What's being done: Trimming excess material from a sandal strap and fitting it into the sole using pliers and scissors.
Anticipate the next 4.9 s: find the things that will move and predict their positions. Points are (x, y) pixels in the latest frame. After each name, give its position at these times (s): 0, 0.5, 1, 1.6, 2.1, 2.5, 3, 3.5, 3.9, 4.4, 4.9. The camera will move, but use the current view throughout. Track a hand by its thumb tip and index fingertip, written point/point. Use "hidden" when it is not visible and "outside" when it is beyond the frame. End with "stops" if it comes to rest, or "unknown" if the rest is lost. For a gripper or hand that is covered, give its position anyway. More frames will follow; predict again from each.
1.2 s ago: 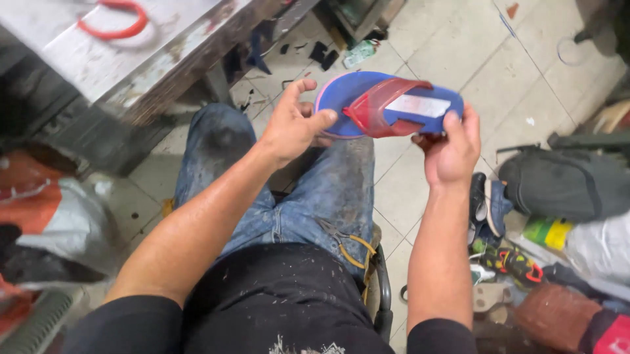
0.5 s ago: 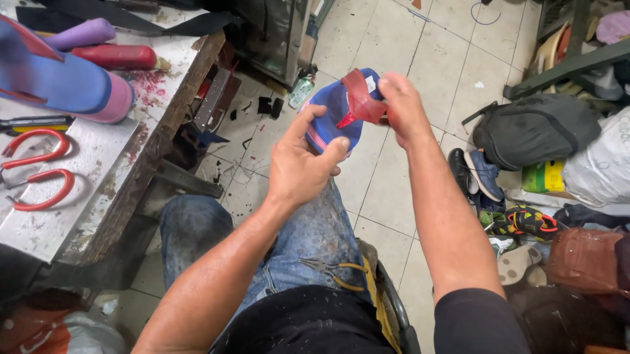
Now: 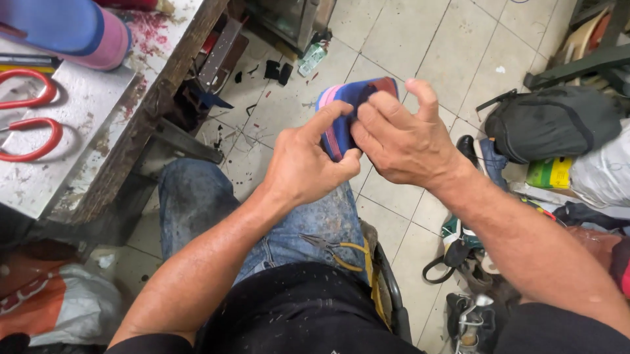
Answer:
blue and pink sandal with red strap: (352, 111) (339, 132) (333, 124) (327, 118) (312, 138) (300, 144) (280, 182) (269, 211) (273, 214) (274, 215) (275, 219)
left hand: (351, 154)/(352, 115) (346, 165)/(346, 124) (342, 152)/(326, 116) (315, 152)/(314, 112) (289, 151)/(296, 116) (300, 157)/(305, 123) (295, 202)/(291, 134) (274, 219)/(274, 174) (286, 216)/(278, 176) (293, 222)/(281, 175) (295, 228)/(284, 181)
right hand: (369, 131)/(362, 123) (351, 148)/(360, 143) (346, 137)/(384, 98) (347, 152)/(385, 102) (327, 157)/(332, 120) (310, 147)/(304, 125) (309, 173)/(305, 139) (297, 199)/(296, 180) (295, 205)/(296, 185) (283, 198)/(291, 181) (286, 218)/(292, 187)

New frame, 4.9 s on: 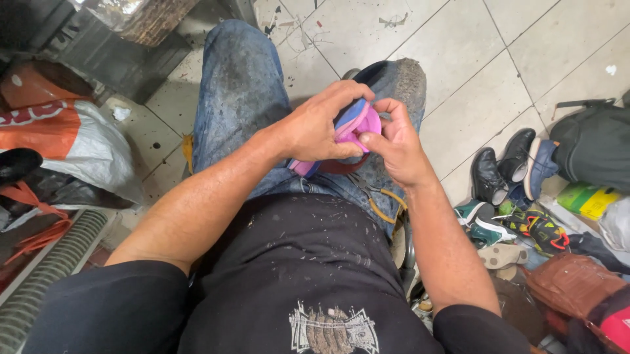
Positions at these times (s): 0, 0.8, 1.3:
blue and pink sandal with red strap: (343, 136) (336, 131) (326, 129)
left hand: (362, 155)/(376, 95) (354, 145)/(366, 86) (335, 139)/(348, 81)
right hand: (356, 139)/(373, 106) (365, 111)/(386, 81) (343, 152)/(364, 130)

